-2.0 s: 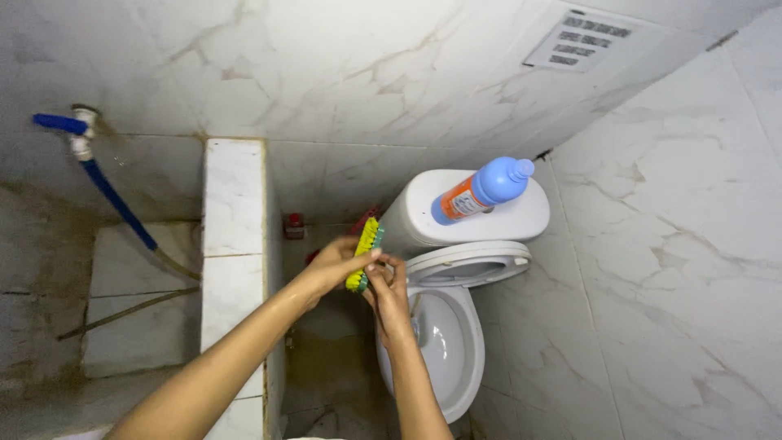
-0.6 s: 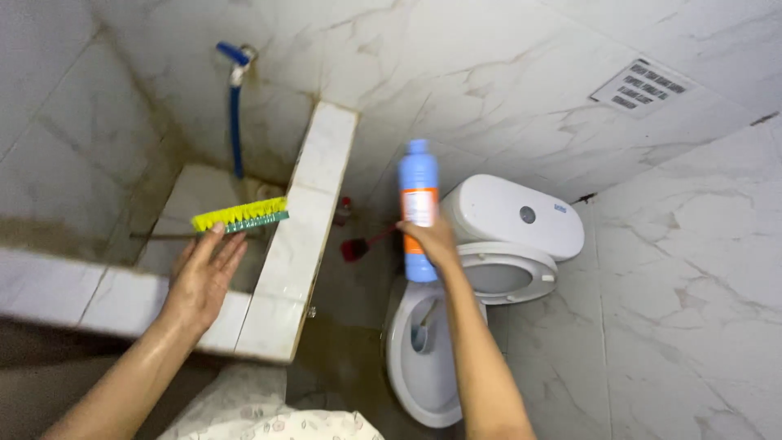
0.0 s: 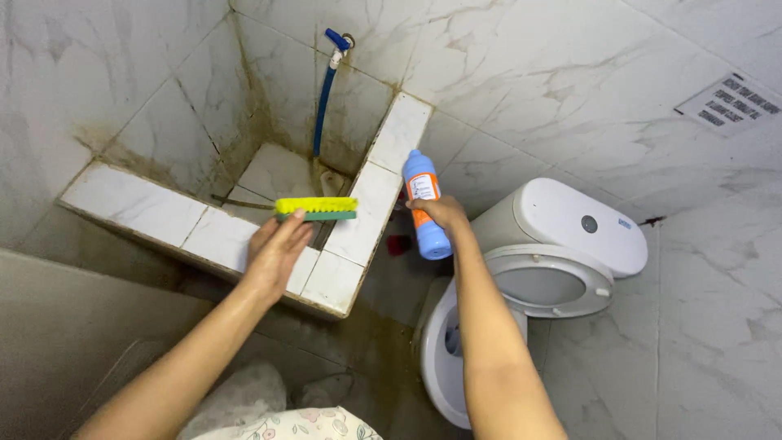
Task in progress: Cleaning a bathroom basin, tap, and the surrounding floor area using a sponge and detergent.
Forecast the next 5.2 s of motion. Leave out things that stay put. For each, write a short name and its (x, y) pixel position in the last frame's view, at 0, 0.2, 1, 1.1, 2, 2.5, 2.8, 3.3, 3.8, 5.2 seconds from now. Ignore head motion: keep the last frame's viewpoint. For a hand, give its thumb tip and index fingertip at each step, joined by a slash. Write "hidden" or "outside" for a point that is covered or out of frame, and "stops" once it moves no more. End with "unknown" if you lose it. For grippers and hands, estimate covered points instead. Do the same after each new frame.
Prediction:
yellow and green scrub brush: (316, 209) (323, 205) (255, 261) (252, 269) (164, 259) (50, 257) (24, 282) (46, 295) (58, 327) (19, 403)
blue detergent bottle with orange label: (425, 205) (406, 212) (332, 319) (325, 333) (332, 365) (203, 313) (158, 306) (298, 355) (276, 380) (123, 426)
left hand: (298, 216)/(300, 212) (304, 212)/(307, 208) (230, 272)/(241, 262) (226, 280)/(237, 269) (136, 275)/(148, 261) (18, 276)/(36, 269) outside/(12, 294) (17, 314)/(29, 305) (22, 359)/(35, 338) outside/(10, 366)
right hand: (411, 206)/(424, 211) (393, 208)/(398, 210) (326, 305)/(334, 296) (318, 319)/(328, 311) (332, 386)/(359, 336) (218, 329)/(224, 280) (180, 323)/(188, 265) (302, 370)/(328, 317) (265, 387)/(294, 350) (114, 431)/(177, 394)

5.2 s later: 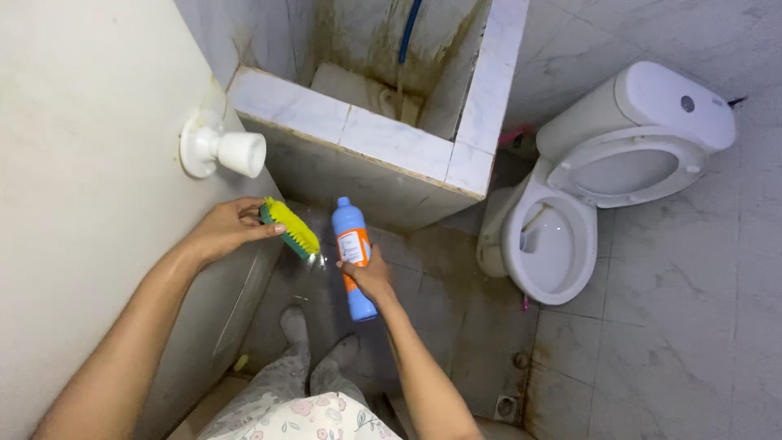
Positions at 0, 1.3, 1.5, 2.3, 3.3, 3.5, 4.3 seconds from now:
yellow and green scrub brush: (291, 229) (304, 239) (313, 246) (341, 265) (335, 280) (340, 281) (383, 287)
blue detergent bottle with orange label: (354, 259) (369, 304) (375, 310) (378, 326) (397, 317) (402, 321) (463, 367)
left hand: (279, 231)/(266, 204) (292, 240)/(280, 227) (300, 246)/(290, 232) (328, 268)/(319, 256) (323, 281)/(312, 275) (327, 282)/(321, 277) (374, 293)/(343, 281)
right hand: (339, 267)/(369, 247) (359, 312)/(389, 289) (361, 318)/(391, 298) (366, 332)/(392, 311) (382, 325)/(411, 313) (389, 328)/(415, 315) (456, 366)/(464, 359)

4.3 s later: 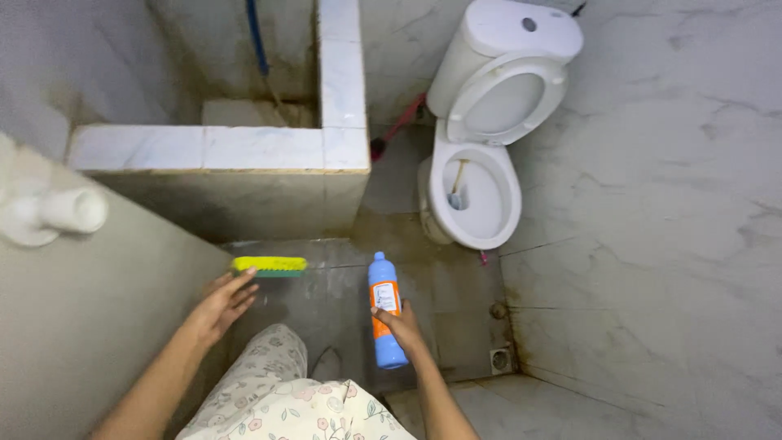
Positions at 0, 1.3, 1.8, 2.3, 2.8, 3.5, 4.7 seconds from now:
yellow and green scrub brush: (270, 266) (326, 107) (349, 91) (358, 85) (364, 77) (367, 76) (378, 65)
blue detergent bottle with orange label: (386, 310) (461, 124) (467, 99) (469, 97) (462, 130) (458, 153) (465, 143)
left hand: (251, 274)/(232, 277) (315, 113)/(313, 121) (341, 94)/(335, 103) (353, 84)/(342, 95) (357, 78)/(349, 86) (361, 78)/(352, 86) (371, 65)/(355, 73)
right hand: (373, 312)/(390, 303) (452, 146)/(462, 125) (458, 118)/(469, 99) (459, 116)/(468, 101) (451, 147)/(461, 133) (449, 170)/(453, 153) (461, 165)/(457, 147)

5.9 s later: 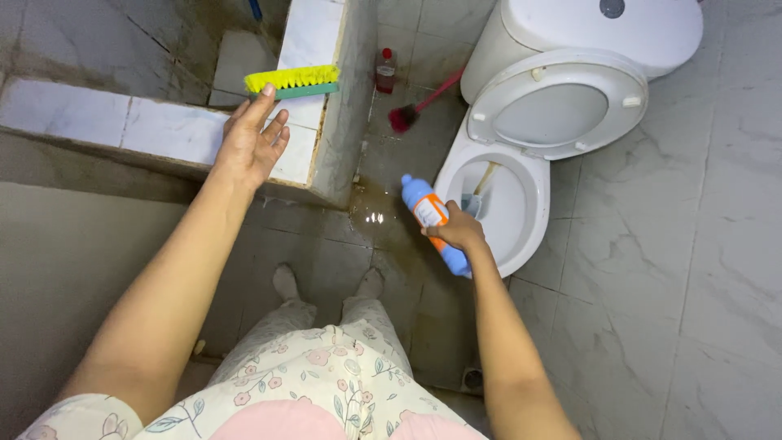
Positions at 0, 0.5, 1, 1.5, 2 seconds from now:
yellow and green scrub brush: (292, 82) (285, 69) (195, 51) (173, 9) (329, 18)
blue detergent bottle with orange label: (436, 224) (422, 125) (316, 9) outside outside
left hand: (269, 90)/(269, 94) (259, 80)/(264, 82) (160, 70)/(184, 73) (134, 29)/(155, 32) (281, 29)/(297, 26)
right hand: (424, 237)/(446, 211) (401, 146)/(430, 125) (287, 33)/outside (280, 29)/outside (330, 76)/(370, 54)

